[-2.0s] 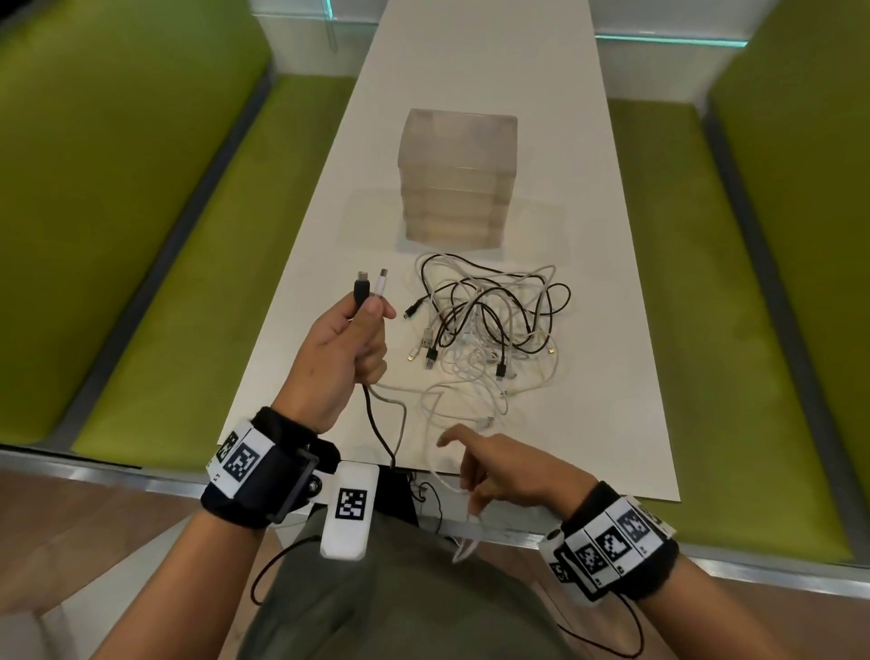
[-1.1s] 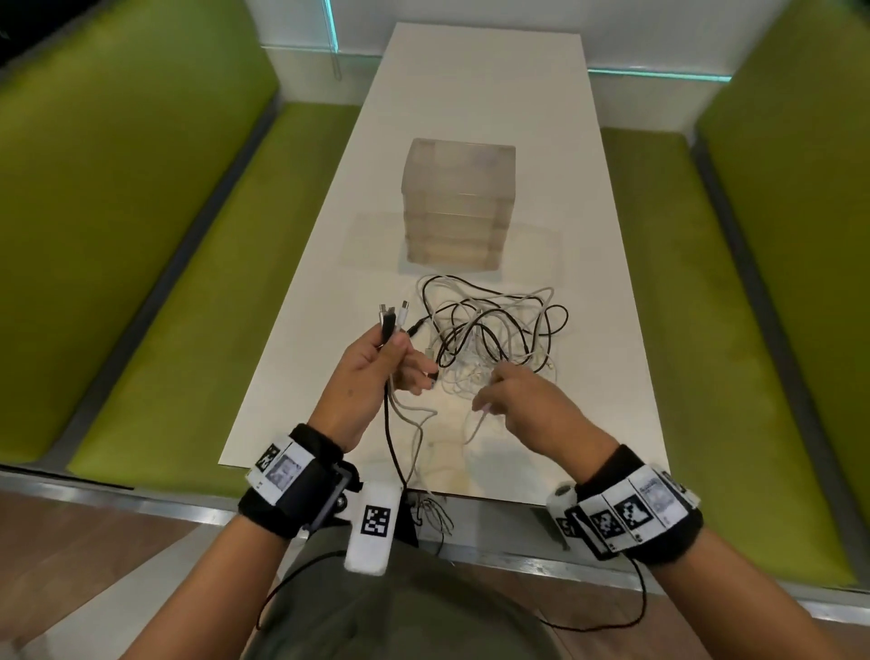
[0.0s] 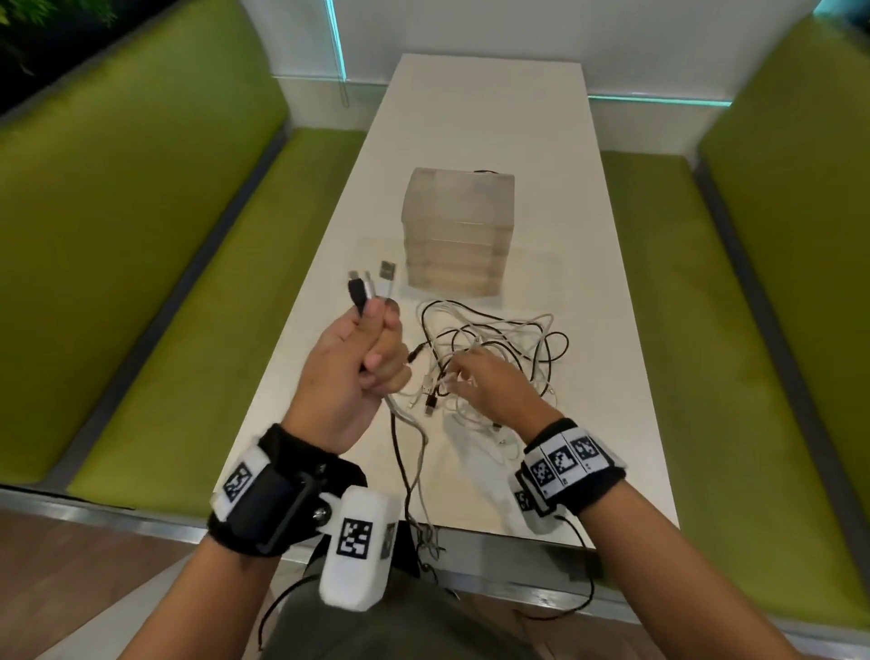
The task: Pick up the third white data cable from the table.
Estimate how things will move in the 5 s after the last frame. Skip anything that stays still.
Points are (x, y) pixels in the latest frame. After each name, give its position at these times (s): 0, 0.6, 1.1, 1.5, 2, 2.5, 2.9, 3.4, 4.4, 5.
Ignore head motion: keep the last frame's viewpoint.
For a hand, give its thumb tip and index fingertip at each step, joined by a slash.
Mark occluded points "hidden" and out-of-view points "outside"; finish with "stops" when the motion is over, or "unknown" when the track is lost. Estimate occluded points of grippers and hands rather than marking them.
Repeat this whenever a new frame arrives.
bundle of black and white cables: (381, 374) (179, 323) (306, 356) (406, 366) (377, 364) (277, 349) (417, 360) (385, 347) (354, 365) (359, 374)
tangle of black and white cables: (489, 354) (481, 358) (479, 364) (481, 372) (482, 355) (483, 357) (487, 360) (481, 356) (493, 368) (493, 368)
white data cable: (411, 404) (322, 335) (346, 399) (445, 341) (418, 349) (352, 303) (449, 335) (427, 337) (403, 349) (437, 453)
left hand: (377, 302)/(391, 323) (109, 217)/(137, 241) (297, 278)/(311, 301) (453, 342)/(436, 347) (397, 312)/(390, 326) (266, 282)/(266, 305) (462, 337)/(449, 348) (406, 302)/(391, 329) (388, 320)/(371, 350) (403, 325)/(395, 339)
right hand: (446, 381)/(450, 379) (483, 358)/(473, 366) (494, 327)/(480, 339) (465, 318)/(456, 331) (455, 365)/(471, 374) (492, 359)/(487, 359) (465, 343)/(448, 334) (447, 333)/(467, 333) (445, 323)/(430, 282) (456, 442)/(450, 439)

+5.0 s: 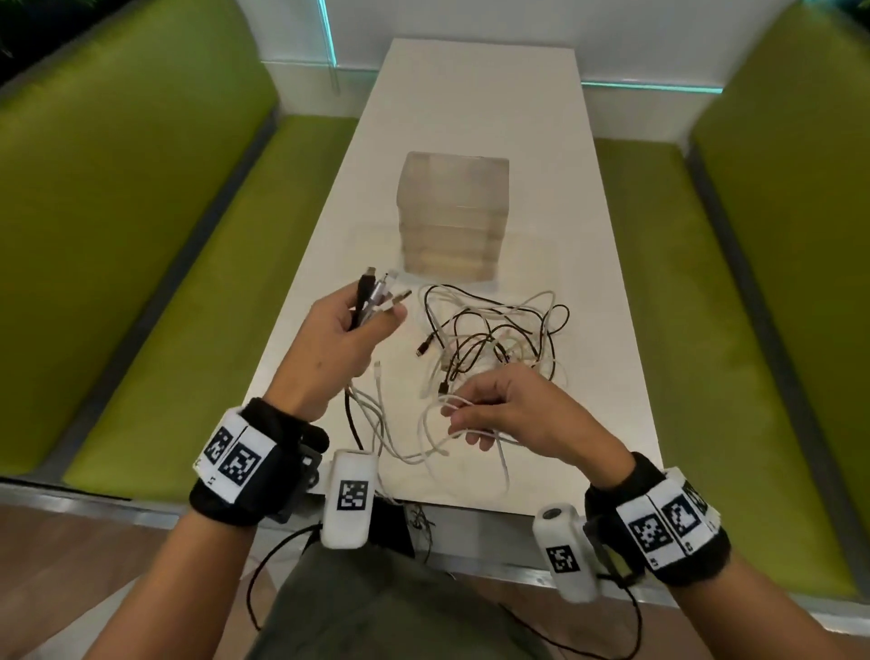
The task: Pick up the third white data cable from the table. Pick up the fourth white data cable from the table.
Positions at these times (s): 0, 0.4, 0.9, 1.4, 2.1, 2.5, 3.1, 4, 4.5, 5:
bundle of black and white cables: (357, 351) (336, 349) (348, 352) (364, 357) (368, 358) (380, 360) (448, 363) (417, 357) (417, 360) (408, 329)
tangle of black and white cables: (492, 337) (492, 337) (492, 337) (492, 337) (492, 337) (492, 337) (492, 337) (492, 337) (492, 337) (471, 350)
white data cable: (435, 429) (460, 476) (442, 469) (443, 464) (472, 466) (473, 448) (529, 436) (485, 494) hidden hidden
white data cable: hidden hidden hidden hidden hidden (530, 401) (471, 325) (454, 339) (449, 349) (433, 345)
left hand: (401, 304)/(393, 317) (364, 283)/(359, 307) (382, 292)/(369, 307) (402, 297)/(391, 316) (398, 297)/(399, 324) (408, 308)/(412, 324) (461, 319)/(492, 319) (410, 293)/(429, 313) (410, 293)/(429, 316) (397, 245)/(416, 273)
right hand: (454, 419)/(447, 417) (462, 528)/(473, 536) (505, 475)/(497, 461) (478, 447)/(466, 444) (480, 473)/(449, 480) (536, 407)/(527, 407) (467, 333)/(493, 320) (487, 546)/(484, 546) (521, 392)/(508, 380) (450, 371)/(449, 379)

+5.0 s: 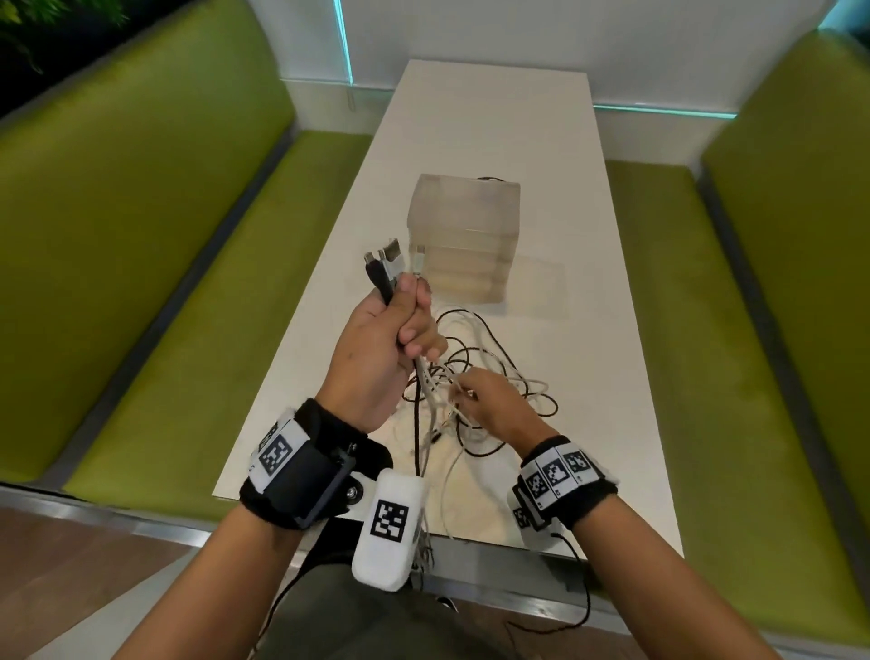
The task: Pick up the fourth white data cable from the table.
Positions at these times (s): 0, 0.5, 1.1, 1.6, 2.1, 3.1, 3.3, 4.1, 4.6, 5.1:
bundle of black and white cables: (416, 361) (331, 318) (405, 370) (337, 399) (389, 410) (399, 393) (397, 390) (446, 378) (427, 363) (300, 311)
tangle of black and white cables: (478, 381) (475, 360) (497, 361) (497, 375) (497, 375) (497, 375) (497, 375) (497, 375) (505, 356) (484, 360)
white data cable: (440, 378) (388, 359) (455, 347) (421, 498) (422, 482) hidden hidden hidden hidden hidden
white data cable: hidden hidden hidden hidden hidden (504, 405) (507, 393) (452, 326) (439, 349) (377, 326)
left hand: (407, 275)/(425, 305) (315, 212)/(338, 248) (452, 341)/(447, 343) (347, 315)/(361, 340) (401, 321)/(415, 355) (419, 330)/(428, 349) (406, 325)/(420, 352) (448, 324)/(471, 314) (414, 290)/(438, 309) (263, 203)/(294, 235)
right hand: (456, 396)/(455, 404) (484, 341)/(479, 348) (479, 369)/(480, 379) (480, 564)/(476, 563) (399, 509)/(392, 415) (521, 426)/(496, 410) (529, 449)/(523, 435) (451, 308)/(479, 320) (432, 339)/(440, 356) (467, 323)/(462, 332)

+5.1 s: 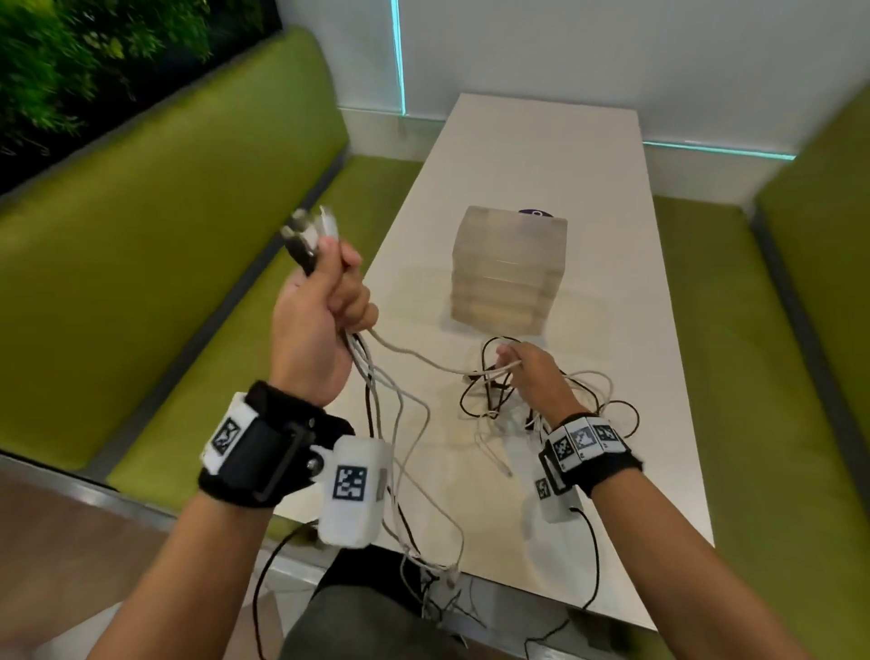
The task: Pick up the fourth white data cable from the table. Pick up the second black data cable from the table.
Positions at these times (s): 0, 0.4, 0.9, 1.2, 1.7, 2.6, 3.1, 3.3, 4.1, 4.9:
bundle of black and white cables: (353, 340) (461, 388) (429, 373) (394, 381) (449, 372) (456, 366) (432, 365) (417, 369) (355, 347) (443, 418)
tangle of black and white cables: (523, 397) (529, 411) (528, 397) (520, 389) (531, 398) (522, 387) (517, 383) (512, 377) (510, 376) hidden
white data cable: (424, 359) (496, 359) (475, 345) (438, 341) (480, 327) (466, 317) (454, 247) (428, 245) (371, 267) (446, 363)
black data cable: hidden hidden hidden hidden hidden hidden (530, 337) (522, 329) (503, 359) hidden
left hand: (330, 237)/(356, 269) (510, 371)/(501, 361) (459, 325)/(441, 348) (414, 317)/(412, 340) (479, 346)/(477, 355) (497, 341)/(489, 342) (460, 321)/(459, 323) (437, 319)/(438, 323) (370, 274)/(371, 283) (494, 420)/(498, 403)
right hand: (505, 356)/(499, 364) (498, 350)/(495, 371) (493, 355)/(498, 369) (485, 351)/(488, 361) (476, 353)/(472, 357) (481, 354)/(475, 351) (478, 360)/(481, 358) (479, 355)/(476, 347) (504, 375)/(502, 337) (430, 371)/(443, 356)

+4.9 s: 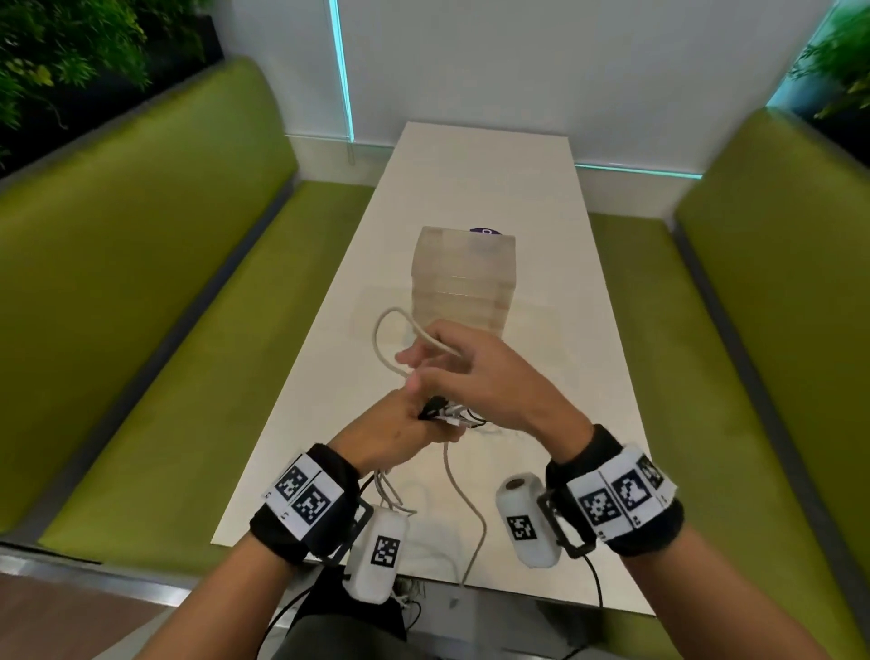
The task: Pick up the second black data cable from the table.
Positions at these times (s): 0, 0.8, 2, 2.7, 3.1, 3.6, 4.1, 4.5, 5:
bundle of black and white cables: (415, 429) (388, 420) (379, 427) (355, 432) (400, 429) (393, 425) (412, 424) (387, 410) (420, 412)
tangle of black and white cables: hidden (481, 381) (481, 381) (481, 381) (469, 392) (468, 400) (467, 409) (455, 394) (472, 402)
white data cable: (415, 374) (471, 379) (404, 487) hidden hidden hidden hidden hidden hidden
black data cable: hidden (474, 372) (474, 372) (474, 372) (474, 372) (474, 372) (473, 373) (492, 346) (469, 379)
left hand: (464, 426)/(466, 409) (436, 380)/(432, 394) (406, 363)/(417, 376) (360, 364)/(376, 387) (409, 359)/(431, 375) (399, 362)/(408, 379) (435, 367)/(441, 392) (403, 350)/(405, 374) (414, 345)/(446, 366)
right hand: (402, 380)/(412, 367) (493, 345)/(469, 332) (464, 500)/(455, 493) (431, 384)/(425, 395) (466, 423)/(462, 431) (489, 423)/(486, 445) (450, 375)/(463, 386) (468, 341)/(464, 331) (437, 375)/(447, 375)

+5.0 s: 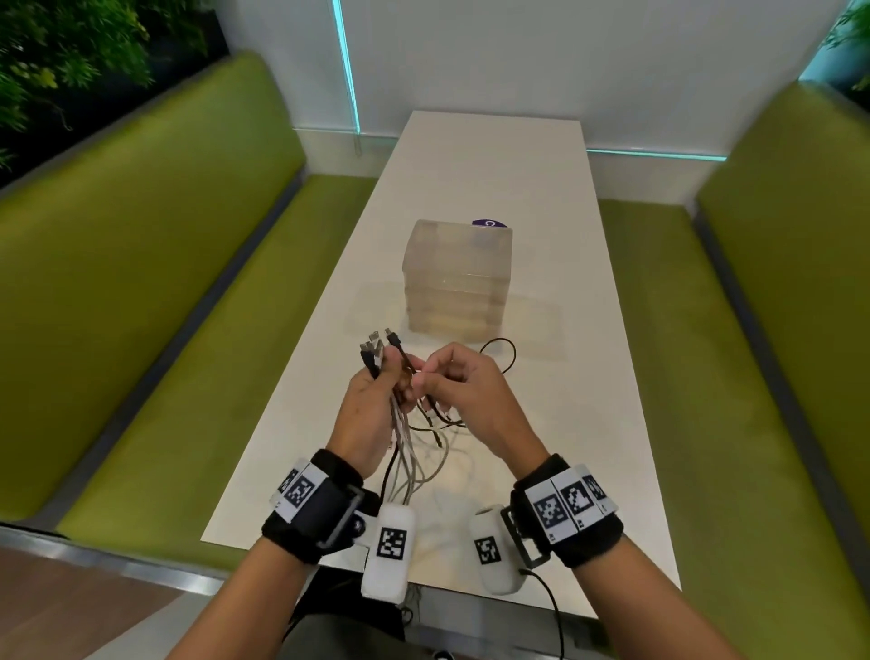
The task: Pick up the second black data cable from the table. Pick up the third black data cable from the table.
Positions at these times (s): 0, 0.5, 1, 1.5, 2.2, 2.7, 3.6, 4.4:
bundle of black and white cables: (397, 415) (342, 400) (348, 411) (364, 413) (395, 412) (370, 418) (297, 423) (333, 422)
tangle of black and white cables: (451, 406) (432, 406) (437, 416) (439, 415) (454, 400) (453, 391) (447, 370) (421, 380)
black data cable: (424, 388) (402, 397) (409, 320) (403, 382) (408, 414) (401, 422) (351, 362) (362, 417)
left hand: (390, 346)/(424, 368) (311, 323)/(331, 351) (356, 333)/(383, 349) (384, 337)/(395, 359) (433, 370)/(431, 397) (391, 367)/(387, 389) (312, 365)/(303, 387) (347, 357)/(363, 372)
right hand: (415, 378)/(426, 377) (426, 415)/(440, 437) (441, 343)/(454, 378) (419, 397)/(438, 416) (439, 377)/(440, 374) (434, 369)/(438, 376) (503, 365)/(493, 368) (430, 414)/(417, 430)

